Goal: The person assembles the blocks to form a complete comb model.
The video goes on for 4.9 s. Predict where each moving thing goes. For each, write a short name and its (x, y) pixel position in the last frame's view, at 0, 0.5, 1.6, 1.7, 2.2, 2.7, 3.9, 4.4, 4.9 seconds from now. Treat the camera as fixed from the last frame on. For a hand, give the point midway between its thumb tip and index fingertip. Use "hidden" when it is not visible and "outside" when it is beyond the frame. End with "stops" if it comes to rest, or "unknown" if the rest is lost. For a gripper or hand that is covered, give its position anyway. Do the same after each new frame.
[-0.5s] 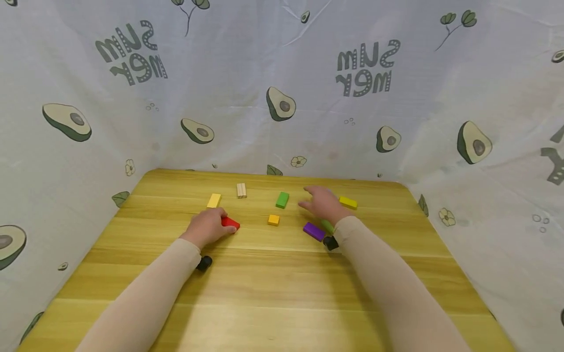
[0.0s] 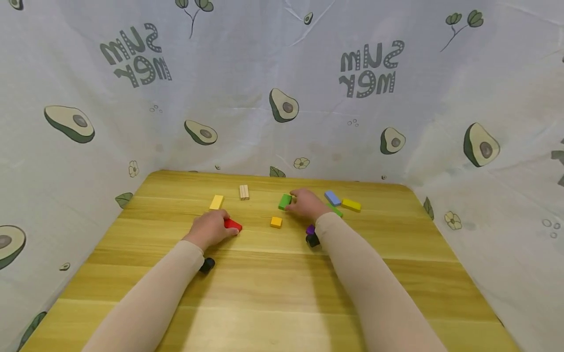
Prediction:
right hand: (298, 202) (296, 200) (295, 192) (295, 192) (295, 192) (295, 192) (308, 192) (321, 213) (327, 229)

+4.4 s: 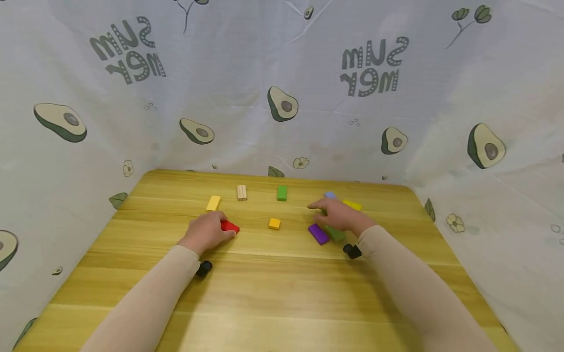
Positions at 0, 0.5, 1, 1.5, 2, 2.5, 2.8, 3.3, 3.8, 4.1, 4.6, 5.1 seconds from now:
red rectangular block: (229, 227) (229, 227) (229, 227) (233, 224) (259, 208) (277, 205) (281, 209) stops
left hand: (240, 229) (240, 229) (240, 230) (244, 225) (268, 212) (287, 209) (291, 212) stops
right hand: (320, 215) (326, 231) stops

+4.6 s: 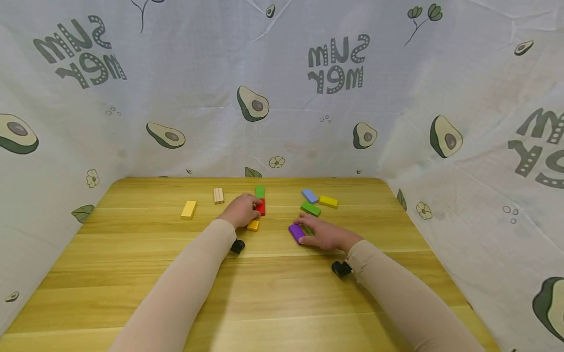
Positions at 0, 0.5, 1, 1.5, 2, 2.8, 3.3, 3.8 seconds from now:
purple rectangular block: (297, 234) (297, 234) (297, 234) (297, 234) (297, 234) (297, 233) (292, 229) (269, 225)
small orange square block: (253, 225) (253, 225) (253, 225) (252, 225) (241, 221) (225, 224) stops
left hand: (271, 210) (266, 210) (261, 222) (260, 227) (249, 224) (232, 227) stops

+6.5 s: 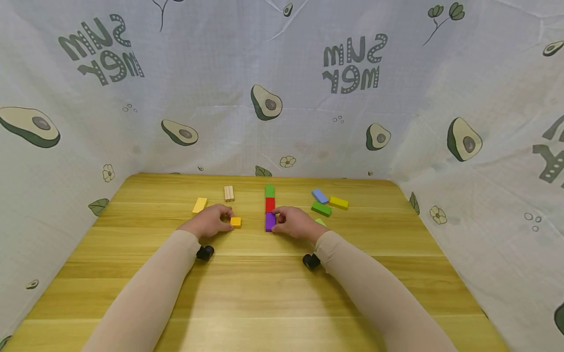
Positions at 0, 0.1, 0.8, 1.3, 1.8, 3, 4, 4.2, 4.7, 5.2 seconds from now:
small orange square block: (236, 222) (236, 222) (236, 222) (236, 222) (236, 221) (254, 231) (266, 236) stops
right hand: (281, 223) (281, 223) (283, 222) (313, 216) (329, 225) (332, 228) stops

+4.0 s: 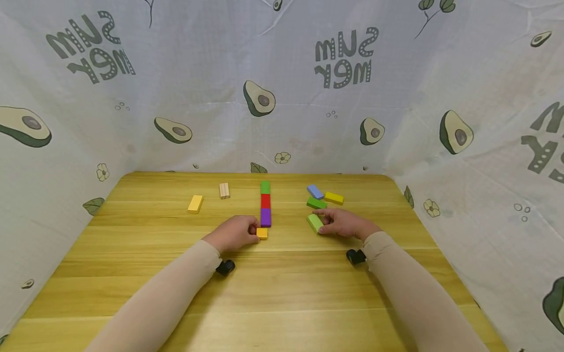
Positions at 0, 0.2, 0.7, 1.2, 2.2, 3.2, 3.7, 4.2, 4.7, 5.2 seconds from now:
left hand: (269, 238) (269, 237) (270, 236) (270, 235) (272, 234) (211, 199) (195, 209) (195, 207) (200, 205) (204, 204)

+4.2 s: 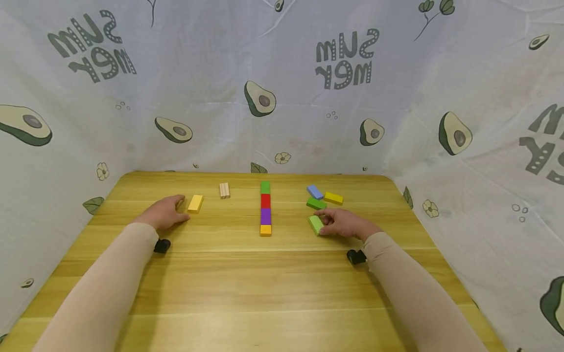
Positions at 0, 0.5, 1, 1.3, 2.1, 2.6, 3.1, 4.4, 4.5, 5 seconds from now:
pale yellow rectangular block: (196, 203) (195, 202) (195, 204) (197, 204) (196, 205) (195, 205) (195, 206) (199, 211) stops
left hand: (195, 207) (200, 205) (204, 204) (205, 205) (204, 206) (202, 207) (201, 209) (206, 214) (207, 214) (209, 217)

